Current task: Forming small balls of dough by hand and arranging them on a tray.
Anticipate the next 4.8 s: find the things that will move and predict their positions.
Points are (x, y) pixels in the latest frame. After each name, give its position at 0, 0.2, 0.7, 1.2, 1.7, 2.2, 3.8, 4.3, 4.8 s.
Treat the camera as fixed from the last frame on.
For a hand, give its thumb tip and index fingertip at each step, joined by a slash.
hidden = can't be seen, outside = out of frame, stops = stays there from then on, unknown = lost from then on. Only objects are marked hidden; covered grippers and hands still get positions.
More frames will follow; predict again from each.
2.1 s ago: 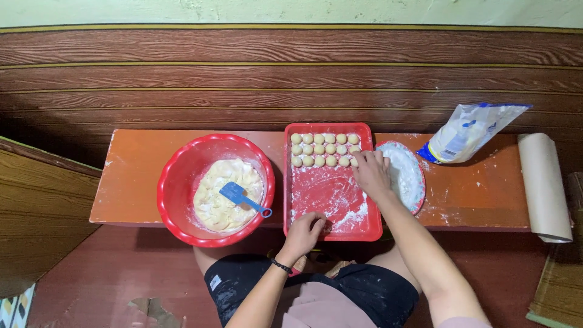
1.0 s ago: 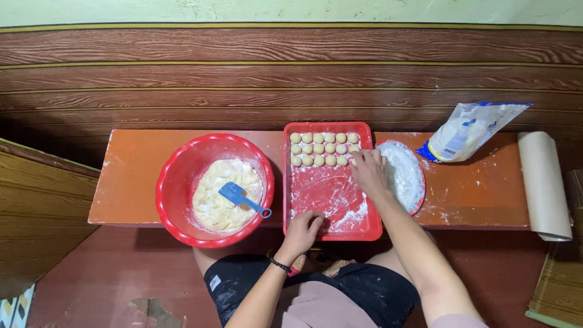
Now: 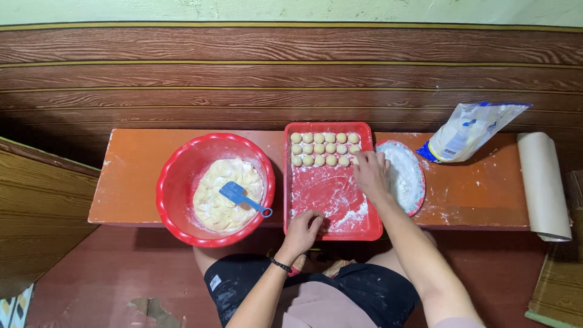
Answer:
left hand: (321, 220)/(324, 218) (321, 219)/(325, 218) (315, 204)/(319, 196) (366, 213)/(363, 176) (360, 202)/(358, 172) (353, 214)/(355, 181) (250, 195)/(225, 160) (199, 205)/(192, 194) (200, 205)/(195, 193)
right hand: (354, 164)/(354, 154) (357, 164)/(355, 155) (331, 179)/(332, 164) (371, 184)/(364, 175) (371, 181)/(356, 162) (362, 195)/(351, 172) (376, 229)/(360, 197) unknown

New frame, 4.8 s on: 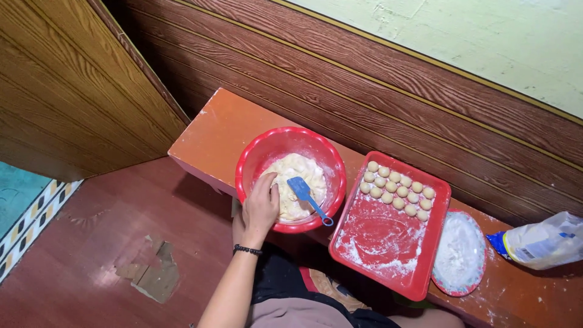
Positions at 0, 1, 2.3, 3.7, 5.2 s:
blue spatula: (306, 197) (328, 174) (329, 175) (303, 181) (333, 205)
small piece of dough: hidden hidden hidden (291, 167) (417, 272)
left hand: (277, 186)/(277, 174) (304, 177)/(290, 160) (300, 169)/(302, 164) (290, 171)/(292, 165) (427, 270)/(437, 229)
right hand: (551, 327)/outside (329, 196)/(328, 190) (338, 188)/(331, 193) (313, 193)/(307, 193) (469, 278)/(472, 255)

